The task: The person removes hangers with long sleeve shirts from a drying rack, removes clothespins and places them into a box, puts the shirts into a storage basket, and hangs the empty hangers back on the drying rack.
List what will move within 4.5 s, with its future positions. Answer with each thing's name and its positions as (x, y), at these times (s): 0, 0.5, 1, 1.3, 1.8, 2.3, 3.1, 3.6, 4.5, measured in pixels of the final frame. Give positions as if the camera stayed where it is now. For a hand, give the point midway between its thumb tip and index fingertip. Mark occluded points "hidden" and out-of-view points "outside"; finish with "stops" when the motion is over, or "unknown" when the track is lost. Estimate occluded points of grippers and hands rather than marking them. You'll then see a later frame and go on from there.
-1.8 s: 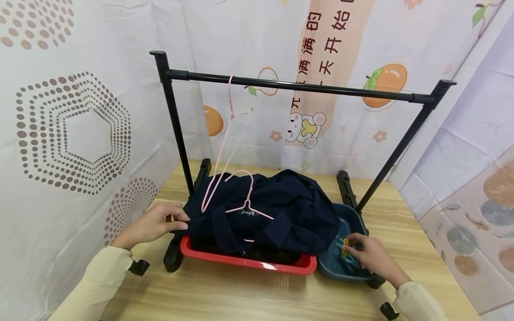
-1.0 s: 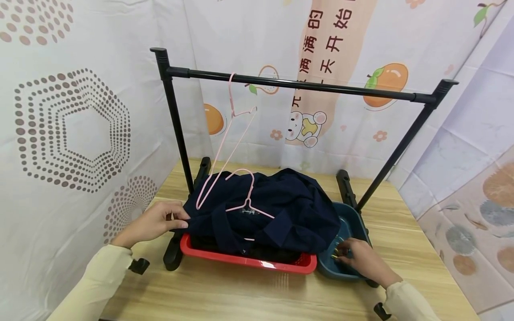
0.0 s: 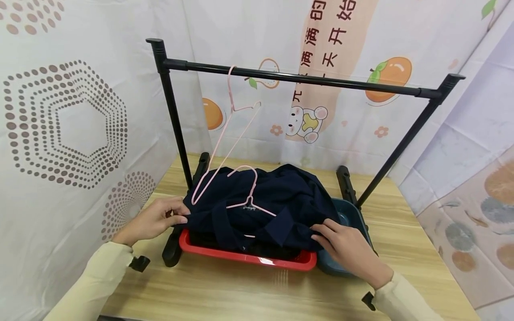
navy long sleeve shirt: (269, 207) (270, 202) (273, 198) (275, 199) (278, 200) (277, 200) (278, 197) (276, 197) (271, 195)
pink wire hanger: (250, 214) (252, 205) (258, 196) (255, 199) (250, 201) (247, 203) (245, 195) (243, 193) (238, 189)
left hand: (183, 221) (193, 215) (204, 206) (214, 203) (224, 202) (229, 202) (221, 192) (220, 189) (215, 191)
right hand: (312, 238) (326, 225) (330, 220) (327, 222) (322, 223) (317, 224) (333, 215) (322, 212) (319, 200)

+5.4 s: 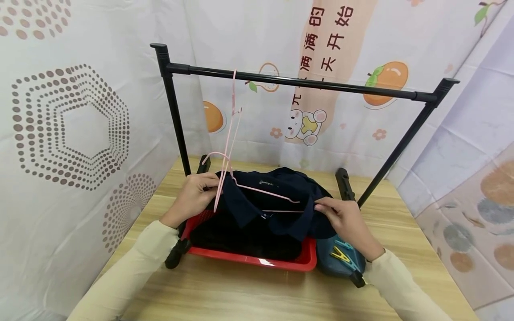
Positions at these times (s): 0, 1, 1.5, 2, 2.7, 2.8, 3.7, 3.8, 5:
navy long sleeve shirt: (275, 200) (273, 192) (271, 192) (269, 194) (271, 197) (272, 197) (264, 199) stops
right hand: (314, 208) (328, 193) unknown

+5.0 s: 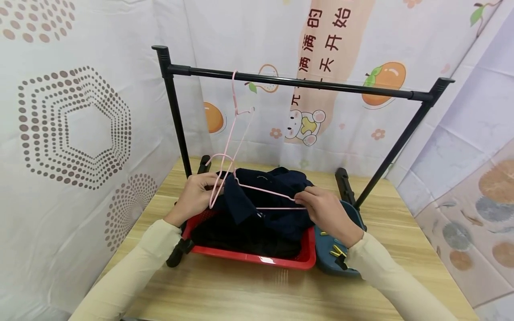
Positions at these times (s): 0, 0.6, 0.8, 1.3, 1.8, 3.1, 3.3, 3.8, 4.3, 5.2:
navy long sleeve shirt: (262, 201) (262, 201) (262, 202) (261, 203) (259, 204) (258, 205) (257, 205) stops
pink wire hanger: (244, 192) (251, 194) (258, 194) (269, 193) (276, 191) (296, 194) (297, 194) (300, 194) (308, 194) (329, 190)
left hand: (224, 190) (224, 196) (223, 197) (219, 200) (213, 200) (209, 206) (209, 208) (210, 217) (201, 214) (181, 225)
right hand: (295, 203) (310, 204) (317, 204) (329, 206) (335, 206) (354, 212) (355, 211) (358, 212) (366, 207) (387, 208)

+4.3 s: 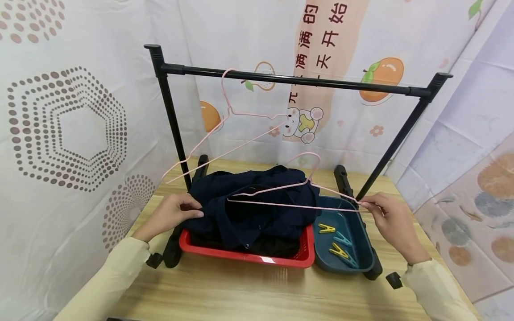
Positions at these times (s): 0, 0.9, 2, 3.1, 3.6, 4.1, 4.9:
pink wire hanger: (306, 193) (326, 188) (344, 158) (362, 141) (360, 145) (358, 144) (353, 140)
left hand: (199, 214) (179, 226) (182, 222) (186, 224) (186, 224) (185, 225) (179, 196)
right hand: (364, 205) (386, 206) (398, 192) (414, 179) (409, 183) (396, 190) (332, 204)

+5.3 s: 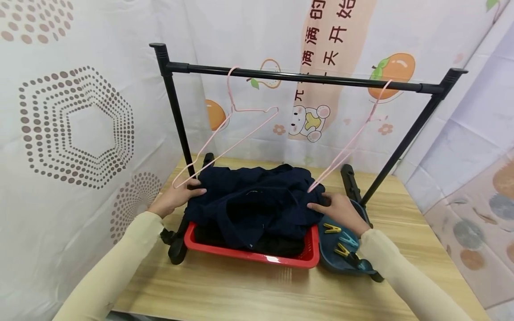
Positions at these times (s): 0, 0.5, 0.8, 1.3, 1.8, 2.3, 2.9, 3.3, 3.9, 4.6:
navy long sleeve shirt: (256, 204) (262, 206) (264, 209) (266, 209) (262, 212) (261, 211) (257, 206) (256, 205) (262, 210) (262, 208)
left hand: (201, 187) (225, 202) (219, 228) (216, 237) (226, 190) (234, 188) (220, 171) (209, 191) (207, 231) (212, 219)
right hand: (314, 204) (297, 196) (283, 231) (288, 236) (310, 187) (307, 188) (303, 171) (303, 175) (293, 243) (298, 232)

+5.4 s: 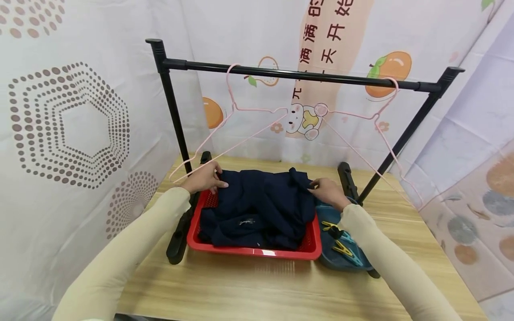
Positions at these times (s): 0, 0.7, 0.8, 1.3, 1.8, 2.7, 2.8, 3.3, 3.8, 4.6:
left hand: (221, 180) (219, 167) (217, 171) (218, 213) (223, 225) (240, 189) (242, 190) (240, 187) (225, 216) (218, 232)
right hand: (307, 188) (306, 172) (303, 177) (286, 234) (283, 239) (283, 181) (281, 182) (279, 184) (275, 203) (281, 234)

